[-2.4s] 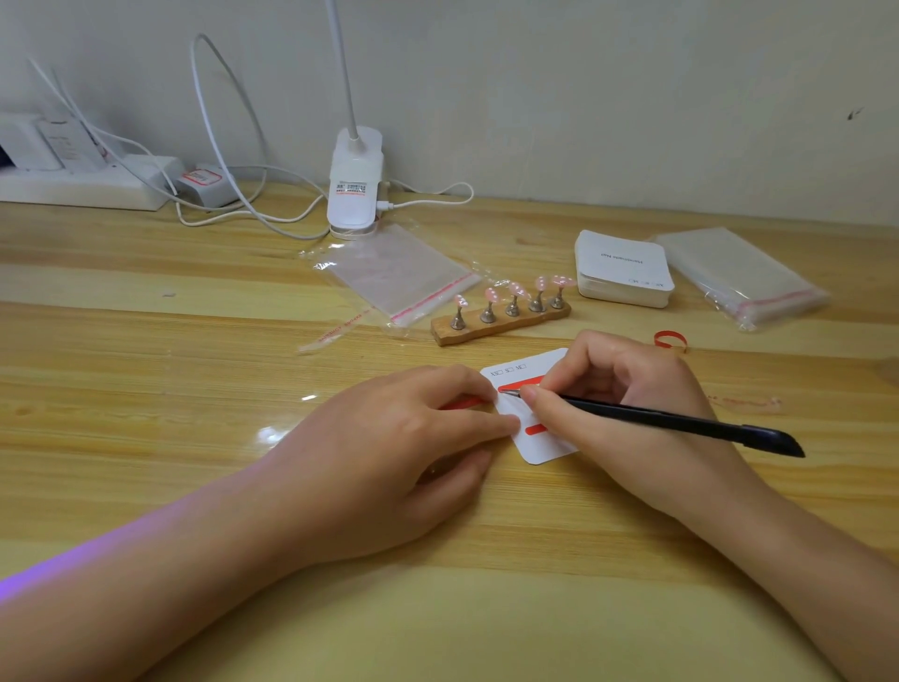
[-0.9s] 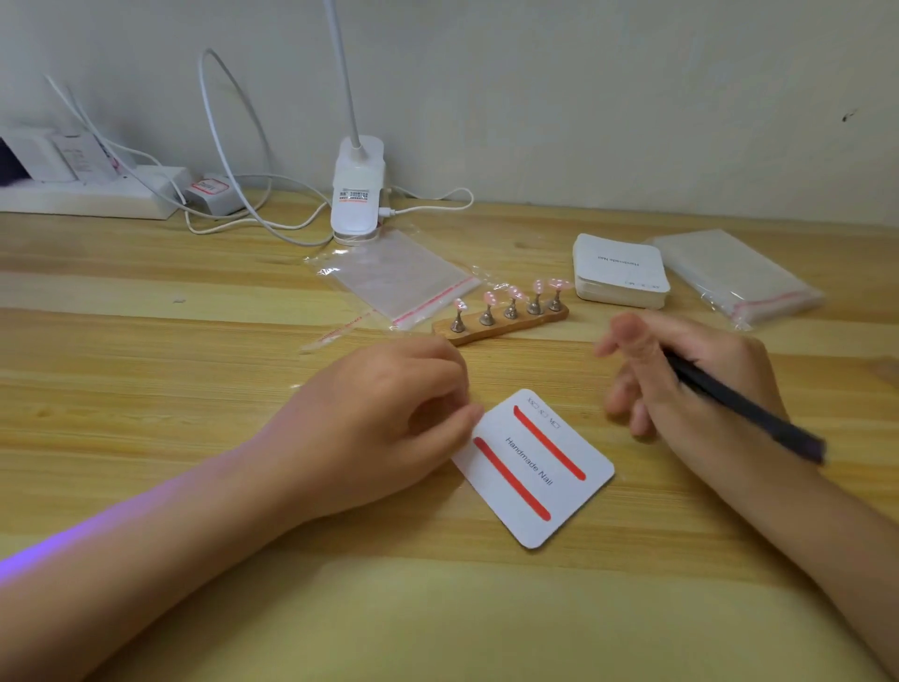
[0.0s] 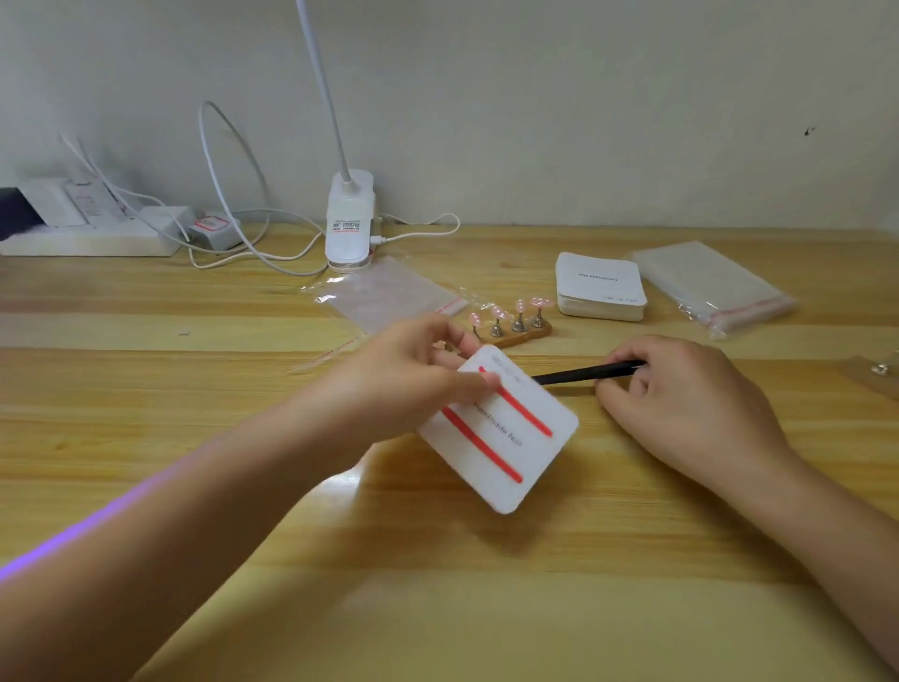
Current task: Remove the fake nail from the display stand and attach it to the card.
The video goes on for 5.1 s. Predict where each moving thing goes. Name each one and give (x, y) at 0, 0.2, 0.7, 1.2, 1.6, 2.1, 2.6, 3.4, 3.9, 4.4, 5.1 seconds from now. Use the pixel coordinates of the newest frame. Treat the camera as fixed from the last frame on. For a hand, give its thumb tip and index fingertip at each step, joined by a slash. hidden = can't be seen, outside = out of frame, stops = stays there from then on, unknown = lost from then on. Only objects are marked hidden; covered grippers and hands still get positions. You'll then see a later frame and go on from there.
white Handmade Nail card: (496, 427) (498, 393) (501, 382) (496, 396) (492, 417) (492, 418) (492, 416) (489, 417) (487, 412) (485, 415) (496, 399)
red tape backing strip: (517, 402) (508, 366) (505, 352) (523, 369) (522, 383) (521, 385) hidden hidden (504, 384) (495, 373) (482, 360)
left hand: (502, 376)/(488, 359) (469, 354)/(498, 342) (456, 340)/(491, 318) (511, 373)/(510, 369) (513, 386)/(507, 386) (503, 381)/(501, 382) (460, 404)/(470, 416) (494, 386)/(483, 396) (515, 384)/(506, 382) (505, 378)/(487, 393) (472, 346)/(471, 345)
right hand: (599, 374)/(595, 374) (594, 377)/(583, 376) (543, 354)/(530, 373) (533, 364)/(510, 379) (527, 379)/(506, 400) (524, 383)/(506, 401) (518, 385)/(504, 405) (515, 389)/(504, 405) (521, 386)/(508, 403) (519, 387)/(504, 405) (539, 372)/(530, 389)

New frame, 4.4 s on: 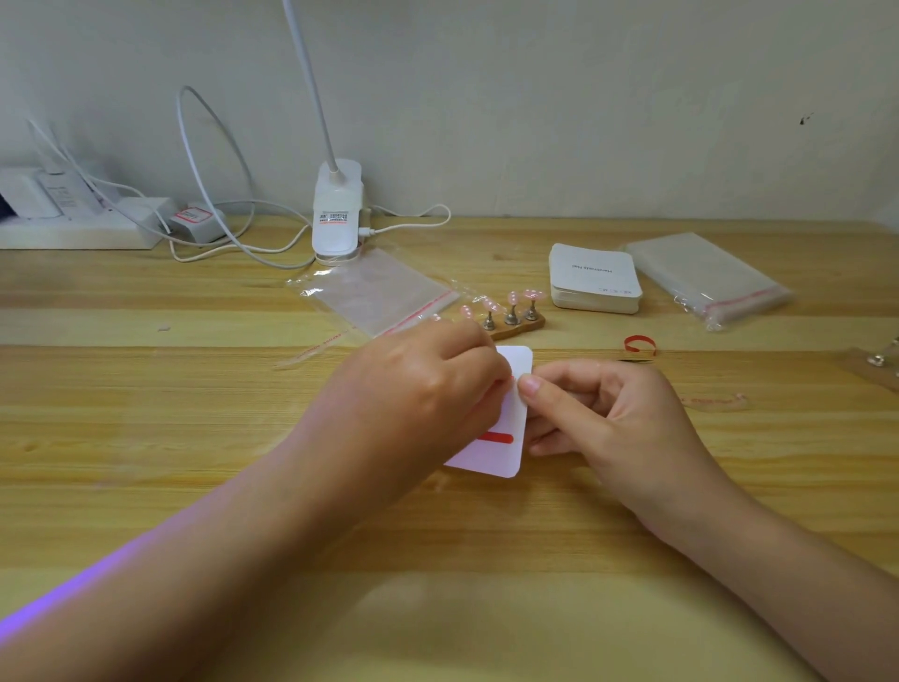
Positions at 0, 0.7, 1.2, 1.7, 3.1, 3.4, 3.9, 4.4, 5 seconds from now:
white Handmade Nail card: (478, 411) (488, 393) (492, 397) (492, 447) (492, 456) stops
red tape backing strip: (486, 367) (473, 353) (324, 343) (291, 356) (300, 338) stops
wooden nail display stand: (500, 329) (500, 329) (500, 329) (500, 329) (485, 339) (499, 341) (509, 338) (553, 339) (552, 341)
large pink fake nail: (534, 295) (534, 295) (534, 295) (534, 295) (537, 305) (555, 312) stops
pink fake nail: (513, 298) (513, 298) (513, 298) (513, 298) (514, 307) (533, 311) stops
left hand: (497, 371)/(479, 388) (462, 338)/(461, 337) (338, 308)/(339, 323) (319, 307)/(298, 323) (425, 342)/(439, 293) (435, 333)/(457, 288) (509, 328)/(505, 270) (573, 314)/(550, 313) (571, 329)/(553, 332)
right hand: (512, 381)/(496, 400) (533, 365)/(523, 383) (538, 364)/(519, 386) (530, 384)/(535, 433) (532, 328)/(528, 316) (551, 342)/(553, 332) (557, 317)/(546, 295) (570, 323)/(555, 315) (575, 319)/(568, 321)

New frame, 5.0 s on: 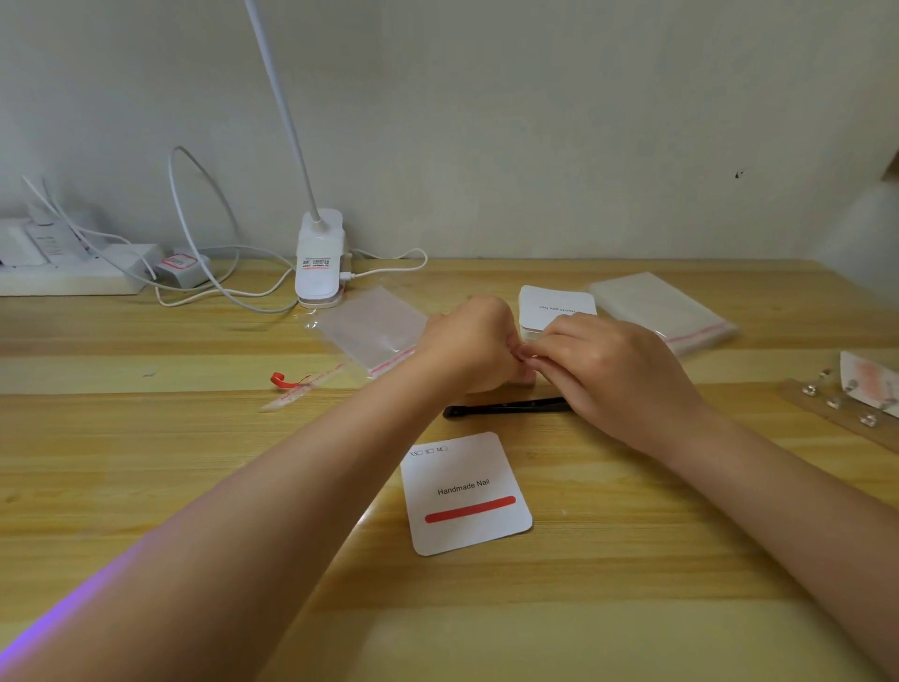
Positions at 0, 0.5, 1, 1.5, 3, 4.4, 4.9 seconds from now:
wooden nail display stand: (520, 380) (520, 379) (470, 382) stops
large pink fake nail: (524, 353) (528, 338) (537, 325) (440, 433) (413, 464) (422, 471) (425, 473)
left hand: (537, 367)/(521, 370) (537, 367)/(523, 359) (523, 341)/(516, 292) (409, 478)/(420, 463) (416, 485)/(428, 455) stops
right hand: (539, 360)/(534, 361) (530, 331)/(521, 351) (544, 316)/(528, 321) (434, 434)/(430, 433) (412, 458)/(422, 457) (432, 465)/(432, 482) (428, 464)/(444, 495)

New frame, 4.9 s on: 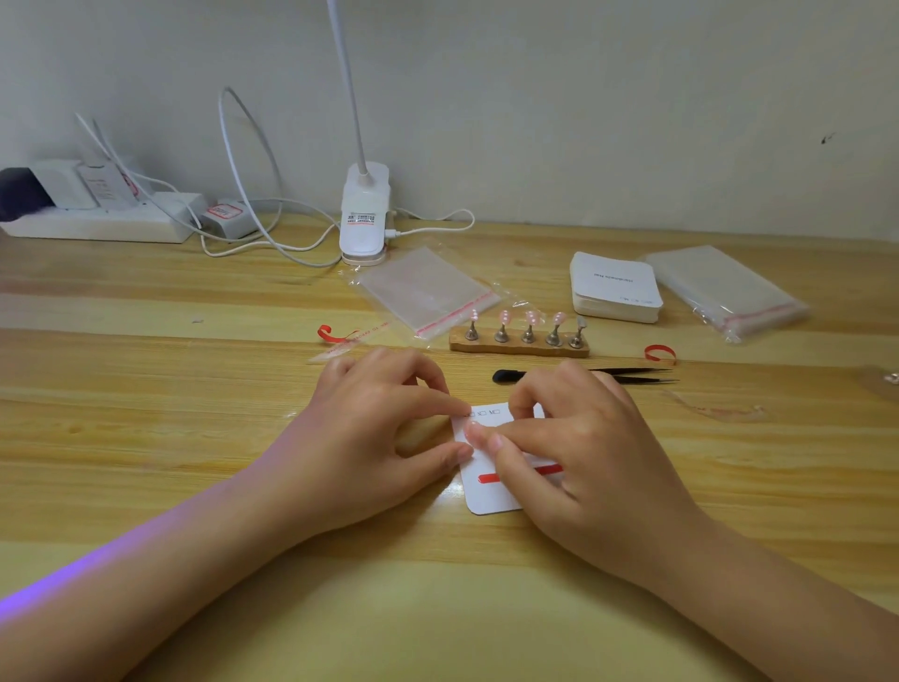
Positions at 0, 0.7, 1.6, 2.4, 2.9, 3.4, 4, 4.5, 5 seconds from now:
wooden nail display stand: (520, 345) (520, 345) (550, 345) (550, 346) (517, 345) stops
pink fake nail: (559, 318) (553, 321) (557, 313) (581, 294) (543, 343) (503, 414) (499, 433) stops
left hand: (479, 443)/(481, 415) (553, 323)/(555, 259) (557, 328)/(569, 297) (562, 331)/(567, 287) (500, 310)/(517, 285) (486, 446)/(481, 431) (488, 450)/(485, 445) (489, 450)/(483, 438) (490, 448)/(487, 437)
right hand: (486, 424)/(496, 458) (546, 317)/(549, 312) (546, 295)/(545, 299) (580, 281)/(574, 304) (539, 341)/(526, 347) (501, 412)/(488, 407) (501, 434)/(488, 424) (497, 436)/(490, 434) (500, 428)/(508, 449)

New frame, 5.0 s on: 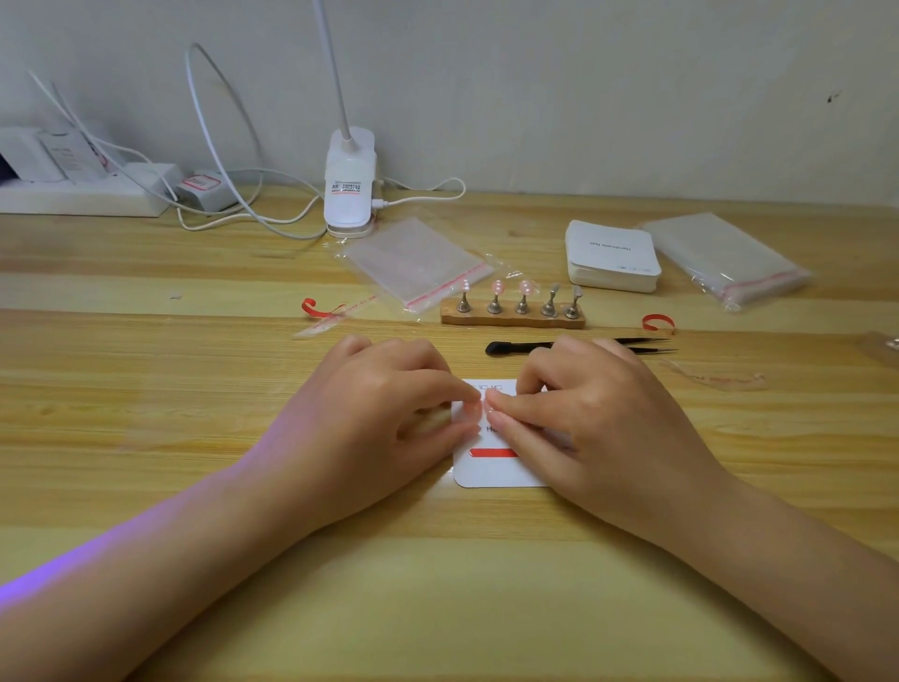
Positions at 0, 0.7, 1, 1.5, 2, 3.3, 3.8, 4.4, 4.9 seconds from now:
wooden nail display stand: (513, 316) (513, 316) (513, 316) (513, 316) (513, 316) (513, 316) (513, 316) (513, 316) (531, 316)
large pink fake nail: (471, 409) (471, 409) (473, 407) (478, 383) (472, 405) stops
left hand: (483, 421)/(481, 410) (483, 422)/(480, 402) (482, 426)/(489, 388) (486, 430)/(481, 389) (486, 430)/(480, 392) (486, 428)/(490, 392) (495, 428)/(488, 411) (534, 300)/(530, 227) (536, 294)/(540, 251)
right hand: (494, 401)/(502, 423) (494, 403)/(486, 413) (467, 408)/(463, 395) (478, 376)/(479, 382) (470, 402)/(475, 405) (512, 391)/(495, 415) (514, 387)/(504, 415) (522, 287)/(519, 270) (535, 292)/(541, 292)

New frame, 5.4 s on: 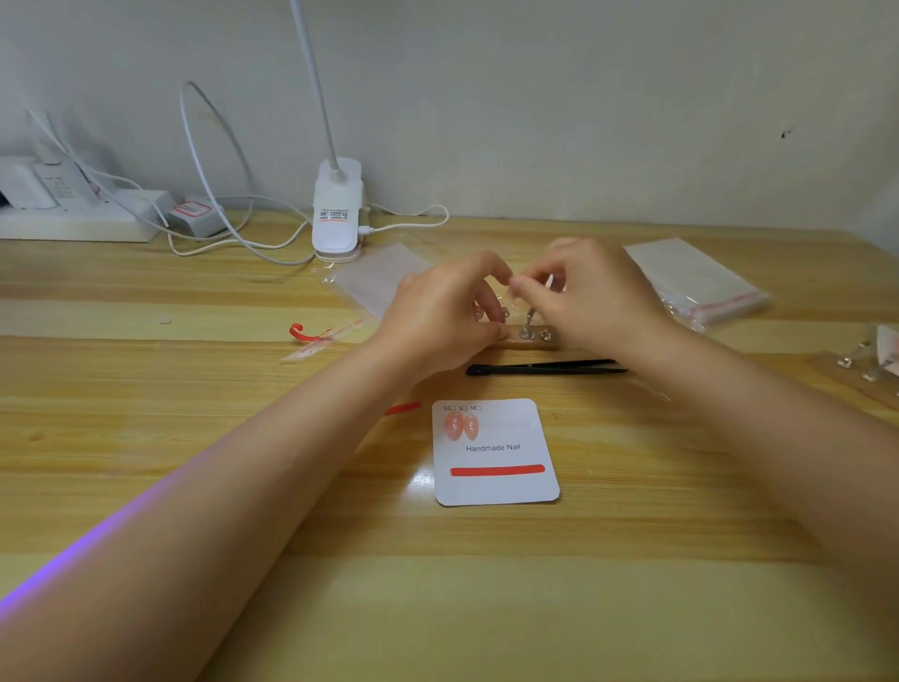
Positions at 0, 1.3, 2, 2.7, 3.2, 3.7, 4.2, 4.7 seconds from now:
wooden nail display stand: (511, 339) (490, 342) (490, 342) (490, 342) (490, 342) (488, 336) (485, 338) (497, 340)
pink fake nail: (514, 285) (492, 420) stops
pink fake nail: (476, 312) (476, 312) (476, 312) (476, 312) (476, 312) (476, 310) (470, 308) (505, 274)
left hand: (508, 322)/(515, 281) (471, 453)/(471, 430) (470, 451)/(469, 436) (470, 447)/(469, 434) (471, 408)/(477, 393) (482, 322)/(484, 272) (482, 322)/(483, 276) (484, 326)/(483, 284)
right hand: (507, 270)/(504, 289) (501, 410)/(507, 420) (492, 419)/(497, 428) (501, 424)/(479, 431) (521, 377)/(498, 370) (465, 305)/(465, 288) (463, 291)/(459, 293) (504, 263)/(498, 283)

